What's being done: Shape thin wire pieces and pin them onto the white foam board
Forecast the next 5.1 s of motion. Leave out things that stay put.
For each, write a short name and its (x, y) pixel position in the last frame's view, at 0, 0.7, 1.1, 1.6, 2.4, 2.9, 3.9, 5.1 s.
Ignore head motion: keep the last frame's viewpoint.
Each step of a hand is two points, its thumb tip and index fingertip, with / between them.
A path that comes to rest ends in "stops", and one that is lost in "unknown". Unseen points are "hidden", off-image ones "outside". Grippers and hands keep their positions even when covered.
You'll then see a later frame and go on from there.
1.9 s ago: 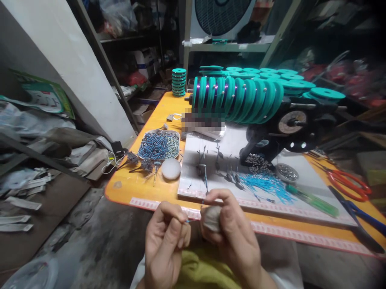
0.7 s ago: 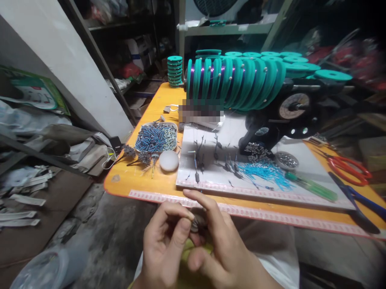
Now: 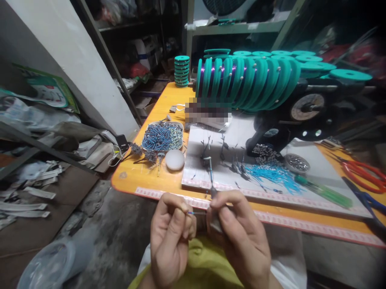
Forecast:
thin line rig with blue beads and gray weight: (212, 193) (191, 216) (191, 220) (191, 224) (211, 201) (215, 192) (207, 214) (198, 219)
left hand: (181, 210)/(186, 214) (184, 216)/(184, 218) (188, 221)/(185, 223) (184, 225)/(184, 225) (192, 218)/(191, 222) (196, 199)/(195, 206) (198, 212)/(195, 217) (194, 221)/(190, 221)
right hand: (222, 208)/(214, 207) (194, 224)/(190, 219) (194, 229)/(193, 223) (203, 232)/(190, 202) (237, 215)/(222, 206) (241, 196)/(225, 185) (214, 211)/(203, 193) (204, 225)/(199, 222)

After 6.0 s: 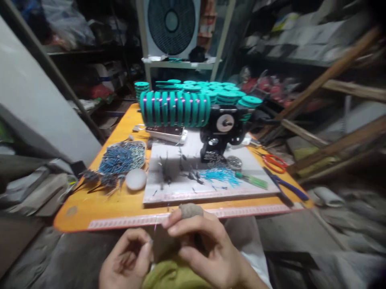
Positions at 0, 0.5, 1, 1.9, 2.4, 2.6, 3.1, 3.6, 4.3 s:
red-handled scissors: (271, 161) (272, 160) (258, 219) (173, 276) (178, 283) (253, 210) (269, 163) (252, 177) (252, 177)
thin line rig with blue beads and gray weight: (155, 230) (159, 233) (162, 236) (160, 240) (159, 238) (156, 238) (156, 242) (148, 266) (141, 254)
right hand: (181, 254)/(168, 238) (276, 162)/(271, 159) (252, 214)/(245, 196) (182, 269)/(172, 245) (189, 271)/(180, 249) (252, 212)/(264, 186) (271, 163)/(266, 158) (157, 228)/(148, 237) (152, 244)/(149, 241)

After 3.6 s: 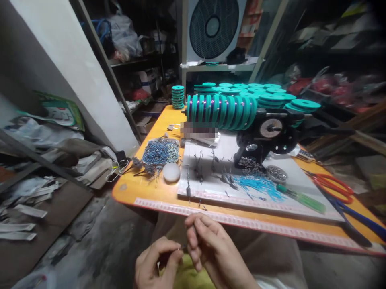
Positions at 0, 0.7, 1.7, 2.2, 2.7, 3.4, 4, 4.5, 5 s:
pink-handled needle tool: hidden hidden hidden hidden hidden hidden (175, 270) (178, 249) (154, 208)
thin line rig with blue beads and gray weight: (184, 248) (179, 235) (179, 241) (182, 237) (184, 238) (184, 241) (185, 241) (198, 236) (192, 242)
left hand: (179, 248)/(179, 251) (172, 239)/(174, 242) (172, 251)/(175, 254) (176, 250)/(178, 257) (175, 248)/(176, 256) (174, 252)/(177, 259) (175, 254)/(179, 265) (174, 250)/(173, 258) (149, 212)/(153, 209)
right hand: (195, 216)/(186, 223) (191, 229)/(187, 226) (172, 252)/(181, 226) (178, 242)/(181, 224) (178, 244)/(184, 226) (178, 245)/(187, 230) (183, 243)/(184, 222) (196, 235)/(200, 216) (191, 239)/(193, 222)

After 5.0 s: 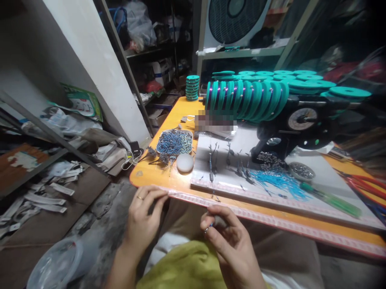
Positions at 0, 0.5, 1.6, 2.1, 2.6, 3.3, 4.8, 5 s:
pink-handled needle tool: (168, 194) (170, 177) (160, 179) stops
thin line rig with blue beads and gray weight: (207, 229) (194, 236) (196, 178) (197, 208) (192, 238) (191, 221) (197, 211) (195, 199)
left hand: (164, 198)/(168, 196) (169, 179)/(173, 175) (196, 172)/(206, 185) (193, 191)/(205, 216) (191, 215)/(202, 245) (192, 227)/(205, 239) (197, 165)/(204, 159) (199, 156)/(209, 159)
right hand: (208, 226)/(209, 211) (194, 239)/(190, 233) (204, 144)/(188, 155) (202, 147)/(207, 168) (205, 150)/(209, 169) (193, 225)/(186, 216) (200, 224)/(197, 224) (225, 180)/(219, 187)

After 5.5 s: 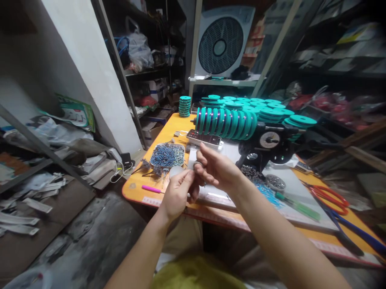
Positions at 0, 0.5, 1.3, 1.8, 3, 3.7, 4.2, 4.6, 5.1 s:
thin line rig with blue beads and gray weight: (189, 195) (193, 191) (190, 225) (186, 232) (189, 221) (187, 235) (191, 203) (197, 173) (188, 211)
left hand: (195, 170)/(200, 185) (195, 172)/(200, 192) (192, 202)/(201, 224) (187, 218)/(202, 227) (186, 222)/(203, 241) (186, 224)/(203, 243) (188, 170)/(191, 163) (202, 165)/(205, 175) (195, 182)/(206, 194)
right hand: (200, 143)/(204, 162) (198, 142)/(207, 162) (198, 144)/(207, 162) (197, 158)/(185, 169) (191, 204)/(189, 213) (191, 213)/(184, 214) (192, 209)/(187, 205) (206, 148)/(196, 148) (199, 140)/(206, 155)

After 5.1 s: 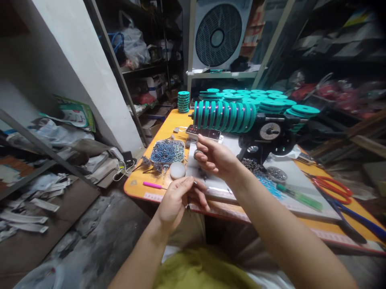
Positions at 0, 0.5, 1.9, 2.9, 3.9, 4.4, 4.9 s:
thin line rig with blue beads and gray weight: (188, 206) (191, 206) (186, 197) (192, 197) (192, 196) (187, 197) (188, 211)
left hand: (195, 177)/(205, 188) (192, 184)/(206, 190) (198, 151)/(202, 161) (193, 179)/(202, 189) (192, 185)/(195, 188) (192, 185)/(193, 185) (189, 189)/(196, 193)
right hand: (197, 135)/(205, 150) (198, 135)/(203, 150) (191, 138)/(185, 151) (197, 130)/(198, 143) (192, 177)/(191, 185) (187, 179)/(191, 184) (191, 177)/(190, 183)

